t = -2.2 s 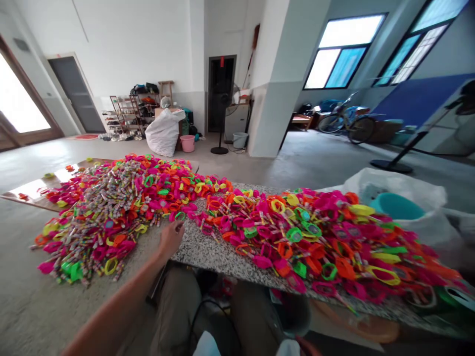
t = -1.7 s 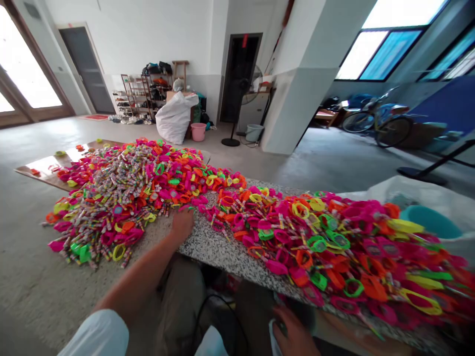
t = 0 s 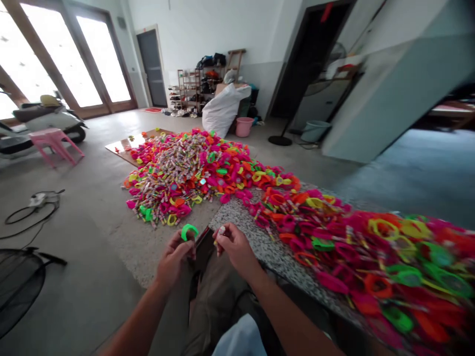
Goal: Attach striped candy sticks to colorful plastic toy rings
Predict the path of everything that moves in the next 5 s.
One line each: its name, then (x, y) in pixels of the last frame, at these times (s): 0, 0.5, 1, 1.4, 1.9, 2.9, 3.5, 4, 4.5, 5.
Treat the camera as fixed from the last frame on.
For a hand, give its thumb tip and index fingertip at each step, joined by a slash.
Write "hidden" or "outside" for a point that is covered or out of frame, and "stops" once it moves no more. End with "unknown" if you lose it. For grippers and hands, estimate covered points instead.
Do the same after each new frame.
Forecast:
green plastic toy ring: (189, 231) (277, 253) (295, 265) (293, 257) (300, 262) (302, 269) (300, 271) (303, 273) (306, 275) (312, 283)
striped candy stick: (220, 234) (300, 271) (351, 288) (339, 292) (328, 277) (314, 269) (330, 277) (336, 292) (339, 297) (340, 303)
left hand: (193, 240)/(193, 237) (268, 246)/(263, 260) (288, 259)/(290, 267) (305, 275)/(292, 271) (304, 270)/(291, 268) (291, 269)/(290, 242) (311, 282)/(299, 272) (318, 289)/(310, 274) (319, 298)/(319, 275) (329, 312)/(324, 282)
right hand: (217, 235)/(219, 235) (301, 276)/(292, 272) (353, 287)/(343, 286) (335, 292)/(336, 290) (328, 281)/(312, 270) (313, 274)/(311, 270) (329, 283)/(317, 269) (332, 296)/(321, 280) (333, 295)/(319, 283) (331, 298)/(317, 290)

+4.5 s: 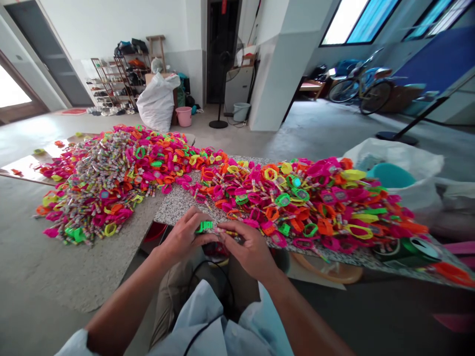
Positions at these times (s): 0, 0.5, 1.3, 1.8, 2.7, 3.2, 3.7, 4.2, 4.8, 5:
green plastic toy ring: (206, 226) (209, 230) (212, 235) (212, 236) (177, 197) (203, 212) (213, 215) (212, 210) stops
striped candy stick: (224, 231) (226, 235) (227, 237) (223, 235) (182, 193) hidden hidden hidden hidden hidden
left hand: (216, 238)/(214, 222) (219, 245)/(217, 226) (218, 240)/(218, 233) (221, 238)/(218, 233) (181, 196)/(179, 199) (189, 185)/(185, 179) (191, 186)/(192, 181) (193, 183)/(193, 177) (197, 188)/(194, 187) (194, 187)/(192, 187)
right hand: (219, 232)/(214, 228) (219, 234)/(214, 234) (220, 236)/(216, 237) (222, 234)/(218, 235) (219, 223)/(216, 225) (223, 221)/(220, 222) (219, 222)/(218, 222) (213, 216)/(218, 218) stops

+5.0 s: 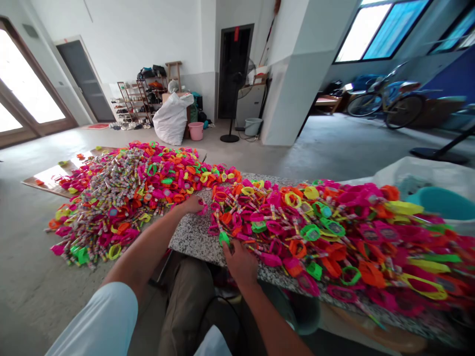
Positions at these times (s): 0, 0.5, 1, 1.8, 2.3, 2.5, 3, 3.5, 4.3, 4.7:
pink plastic toy ring: hidden hidden (191, 206) (161, 257) (121, 274) (106, 276) (105, 269) (143, 258) (205, 271) (199, 252)
striped candy stick: hidden hidden hidden hidden hidden hidden (138, 224) (150, 254) (215, 255) (222, 256)
left hand: (205, 208)/(202, 207) (209, 211)/(204, 209) (197, 203)/(196, 200) (157, 266)/(159, 248) (119, 278)/(121, 277) (101, 280)/(109, 277) (105, 273)/(110, 273) (141, 267)/(147, 260) (215, 284)/(209, 276) (201, 264)/(199, 260)
right hand: (225, 243)/(232, 247) (227, 243)/(232, 247) (226, 243)/(231, 245) (166, 254)/(163, 258) (144, 231)/(142, 233) (133, 226)/(136, 229) (136, 228)/(139, 231) (150, 261)/(152, 254) (218, 263)/(217, 252) (226, 264)/(224, 255)

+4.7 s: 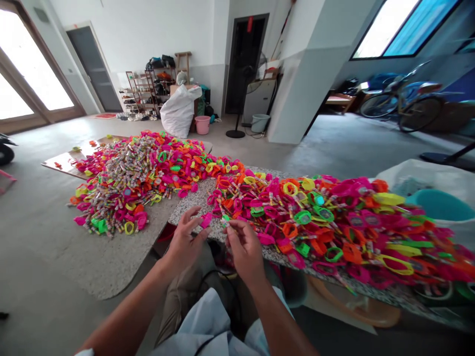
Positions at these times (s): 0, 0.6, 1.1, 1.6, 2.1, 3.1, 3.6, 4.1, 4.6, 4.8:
pink plastic toy ring: (206, 221) (213, 223) (213, 230) (216, 239) (218, 239) (223, 238) (227, 243) hidden hidden hidden
striped candy stick: (225, 223) (228, 234) (225, 236) (224, 240) (226, 242) (231, 237) (233, 241) (234, 240) hidden hidden
left hand: (208, 229)/(205, 227) (216, 231)/(217, 228) (218, 238)/(216, 232) (221, 245)/(214, 240) (225, 248)/(218, 246) (227, 242)/(232, 232) (229, 246)/(233, 241) (230, 245)/(234, 233) (169, 225)/(169, 217) (148, 222)/(144, 216)
right hand: (228, 228)/(226, 224) (226, 236)/(221, 229) (223, 235)/(219, 234) (224, 237)/(221, 238) (229, 237)/(225, 240) (236, 237)/(231, 236) stops

